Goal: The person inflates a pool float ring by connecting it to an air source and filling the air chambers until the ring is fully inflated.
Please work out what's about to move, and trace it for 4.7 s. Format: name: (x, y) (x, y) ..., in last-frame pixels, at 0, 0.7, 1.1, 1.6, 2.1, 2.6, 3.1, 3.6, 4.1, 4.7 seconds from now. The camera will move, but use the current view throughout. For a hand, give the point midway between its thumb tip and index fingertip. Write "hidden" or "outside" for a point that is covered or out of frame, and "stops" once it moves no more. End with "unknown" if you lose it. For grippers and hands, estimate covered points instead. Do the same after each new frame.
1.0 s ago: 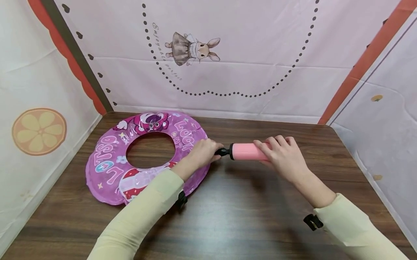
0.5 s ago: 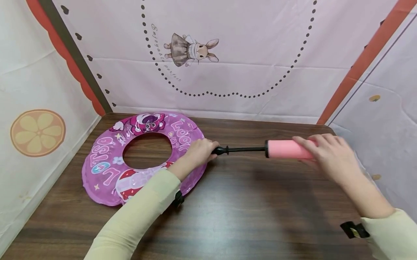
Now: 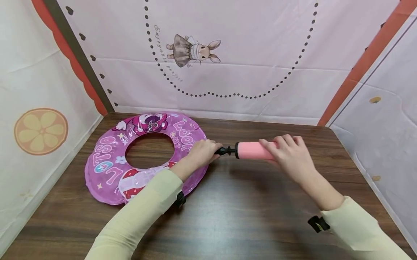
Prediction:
pink hand air pump: (255, 151) (269, 151) (274, 150) (250, 150) (283, 145) (254, 149) (259, 150) (291, 146) (251, 149) (285, 146)
right hand: (265, 148) (282, 151) (287, 149) (257, 148) (294, 143) (263, 146) (268, 149) (303, 146) (258, 149) (295, 146)

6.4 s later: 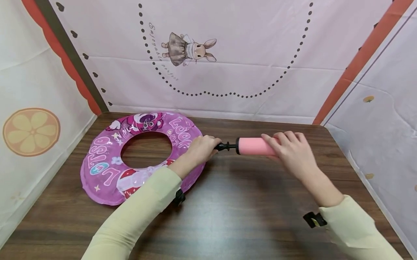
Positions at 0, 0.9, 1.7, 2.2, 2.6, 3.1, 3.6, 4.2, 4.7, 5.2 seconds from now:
pink hand air pump: (255, 147) (284, 143) (250, 147) (286, 143) (249, 147) (254, 147) (276, 149) (247, 148) (278, 147) (251, 147)
right hand: (265, 144) (296, 141) (259, 146) (298, 143) (259, 146) (264, 148) (287, 148) (255, 148) (291, 148) (260, 144)

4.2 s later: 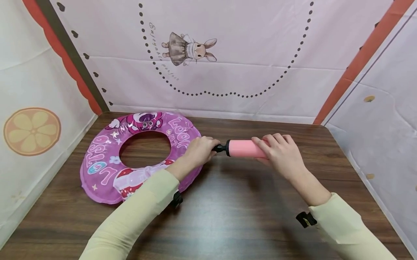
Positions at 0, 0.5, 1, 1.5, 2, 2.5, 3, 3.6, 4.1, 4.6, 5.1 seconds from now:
pink hand air pump: (247, 148) (278, 147) (251, 147) (253, 147) (282, 143) (245, 146) (266, 147) (252, 148) (254, 147) (279, 145) (246, 145)
right hand: (254, 148) (290, 148) (260, 144) (263, 149) (294, 143) (252, 145) (277, 147) (260, 147) (263, 147) (290, 146) (253, 144)

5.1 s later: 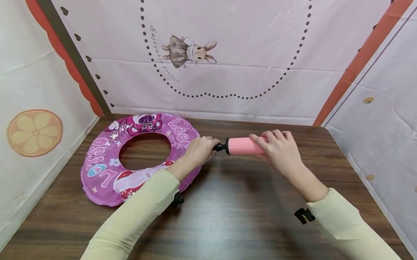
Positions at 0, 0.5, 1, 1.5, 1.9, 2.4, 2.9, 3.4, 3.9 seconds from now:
pink hand air pump: (246, 146) (271, 146) (256, 148) (249, 147) (280, 146) (247, 146) (258, 149) (266, 147) (246, 146)
right hand: (253, 145) (282, 146) (266, 146) (258, 148) (290, 146) (255, 144) (269, 149) (278, 147) (252, 146)

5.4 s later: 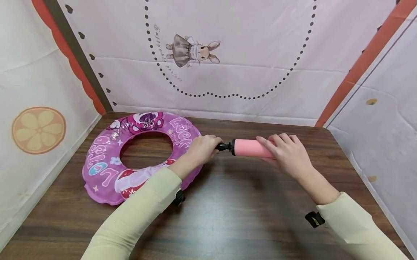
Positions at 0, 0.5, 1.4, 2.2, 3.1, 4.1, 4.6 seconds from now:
pink hand air pump: (251, 147) (289, 146) (255, 146) (255, 146) (285, 143) (256, 146) (282, 146)
right hand: (259, 148) (300, 147) (263, 147) (262, 143) (295, 143) (265, 146) (295, 146)

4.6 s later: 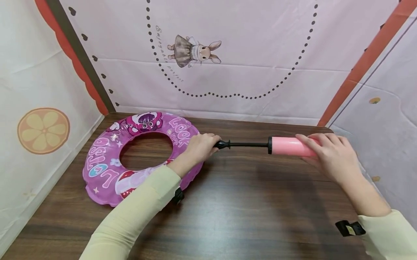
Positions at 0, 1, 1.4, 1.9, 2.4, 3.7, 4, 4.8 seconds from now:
pink hand air pump: (284, 146) (265, 148) (282, 147) (249, 145) (272, 147) (275, 146) (282, 148) (257, 143)
right hand: (296, 146) (275, 148) (292, 147) (256, 145) (281, 147) (285, 146) (292, 149) (266, 144)

